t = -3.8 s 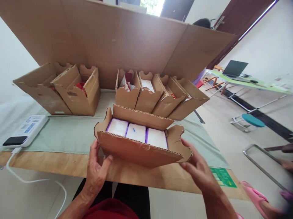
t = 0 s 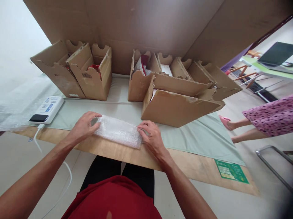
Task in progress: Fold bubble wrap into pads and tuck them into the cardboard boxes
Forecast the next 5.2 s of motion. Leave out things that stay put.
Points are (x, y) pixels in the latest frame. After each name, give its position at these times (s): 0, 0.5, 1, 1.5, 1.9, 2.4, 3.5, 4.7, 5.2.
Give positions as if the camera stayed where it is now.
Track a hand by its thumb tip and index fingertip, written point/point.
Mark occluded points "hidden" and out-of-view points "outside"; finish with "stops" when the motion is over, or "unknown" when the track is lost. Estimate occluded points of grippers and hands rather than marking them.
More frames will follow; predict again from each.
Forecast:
bubble wrap sheet: (119, 131) (118, 145) (118, 128) (119, 130) (120, 132) (119, 131) (123, 130) (174, 95) (176, 95)
left hand: (100, 122)/(101, 117) (111, 128)/(112, 117) (104, 116)/(102, 112) (120, 127)/(119, 114) (117, 127)/(116, 113) (106, 159)/(116, 133) (108, 125)/(103, 125) (155, 92)/(153, 90) (173, 85)/(173, 86)
right hand: (139, 128)/(135, 129) (144, 167)/(138, 174) (148, 156)/(137, 156) (123, 127)/(123, 115) (125, 129)/(124, 118) (137, 159)/(136, 141) (140, 129)/(142, 125) (199, 104)/(201, 104) (204, 90)/(201, 95)

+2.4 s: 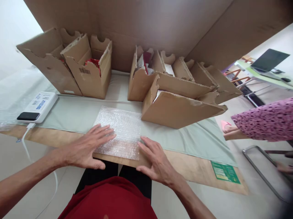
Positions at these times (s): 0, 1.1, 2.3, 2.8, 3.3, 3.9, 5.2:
cardboard box with white and purple packs: (179, 104) (179, 104) (179, 104) (179, 104) (181, 107) (142, 100) (113, 86)
bubble wrap sheet: (118, 133) (122, 131) (177, 97) (179, 97) (176, 94) (138, 92) (116, 79)
left hand: (104, 163)/(115, 135) (106, 126)/(101, 126) (158, 94)/(156, 91) (178, 87)/(178, 89) (164, 108)/(154, 87) (116, 117)/(98, 90) (130, 124)/(120, 102)
right hand: (137, 163)/(137, 144) (140, 131)/(142, 126) (201, 108)/(203, 108) (209, 94)/(205, 99) (198, 115)/(192, 108) (159, 117)/(160, 108) (138, 103)/(136, 98)

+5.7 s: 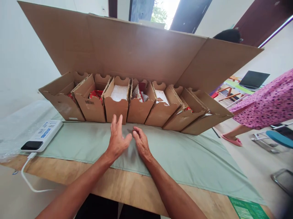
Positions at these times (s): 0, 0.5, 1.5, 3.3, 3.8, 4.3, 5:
cardboard box with red snack bags: (93, 99) (92, 99) hidden (194, 135) stops
bubble wrap sheet: hidden hidden hidden (23, 121) (8, 124) (119, 152) (132, 159)
left hand: (127, 133)/(121, 116) (91, 138)/(85, 130) (77, 108)/(53, 92) (34, 117)/(32, 113) outside/(2, 118) (104, 167)/(111, 171) (112, 151)/(114, 151)
right hand: (134, 132)/(132, 128) (98, 105)/(96, 101) unknown

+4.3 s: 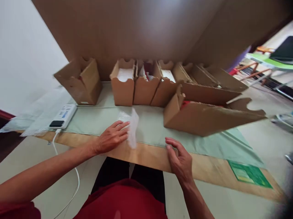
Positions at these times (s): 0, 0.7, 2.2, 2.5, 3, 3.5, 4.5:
bubble wrap sheet: (130, 127) (141, 133) (138, 139) (138, 137) (136, 140) (137, 141) (139, 134)
left hand: (118, 137)/(124, 141) (123, 127)/(124, 128) (129, 136)/(135, 127) (131, 142)/(133, 130) (123, 163)/(132, 145) (117, 155)/(127, 146) (123, 129)/(119, 127)
right hand: (169, 147)/(167, 144) (159, 134)/(157, 136) (143, 143)/(141, 135) (144, 142)/(141, 134) (151, 168)/(149, 158) (163, 158)/(158, 159) (157, 134)/(158, 130)

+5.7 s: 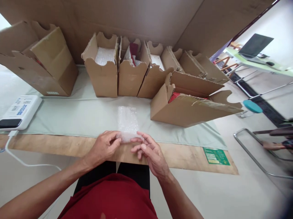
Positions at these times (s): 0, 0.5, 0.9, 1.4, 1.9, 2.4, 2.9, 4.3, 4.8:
cardboard box with red snack bags: (190, 101) (190, 101) (190, 101) (190, 101) (190, 101) (190, 101) (197, 108) (189, 107) (153, 87)
bubble wrap sheet: (128, 124) (128, 122) (129, 128) (125, 127) (132, 140) (226, 120) (235, 88) hidden (119, 92)
left hand: (120, 138)/(124, 136) (119, 132)/(122, 121) (122, 138)/(124, 130) (120, 127)/(120, 122) (131, 136)/(128, 118) (175, 109)/(187, 90) (180, 117)/(188, 118) (178, 110)/(172, 94) (120, 112)/(110, 87)
right hand: (140, 144)/(137, 134) (133, 142)/(127, 135) (134, 137)/(130, 138) (129, 135)/(127, 130) (135, 143)/(138, 125) (236, 123)/(241, 119) (246, 87)/(245, 85) (211, 118)/(209, 113) (173, 113)/(174, 107)

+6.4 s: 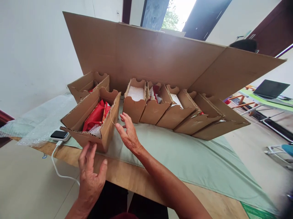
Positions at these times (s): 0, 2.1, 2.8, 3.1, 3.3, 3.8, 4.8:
cardboard box with red snack bags: (94, 120) (112, 99) stops
cardboard box with red and white packets: (88, 86) (85, 94) (51, 88) (113, 123) (154, 140) (149, 145) (185, 135)
left hand: (105, 157)/(96, 142) (65, 86)/(58, 85) (48, 99)/(43, 92) (128, 163)/(104, 138) (161, 198)/(164, 175) (123, 130)/(129, 128) (55, 113)/(52, 112)
right hand: (115, 125)/(117, 114) (93, 127)/(94, 114) (61, 119)/(73, 92) (148, 131)/(134, 121) (190, 149)/(173, 144) unknown

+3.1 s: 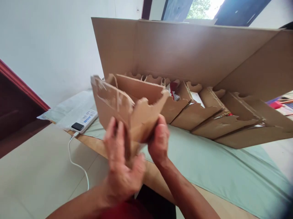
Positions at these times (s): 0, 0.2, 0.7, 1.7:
cardboard box with red and white packets: (128, 116) (168, 138) (164, 143) (205, 138)
left hand: (140, 151)/(121, 124) (171, 193)/(175, 169) (136, 124)/(142, 123) (81, 106)/(79, 105)
right hand: (161, 124)/(148, 115) (208, 151)/(189, 144) unknown

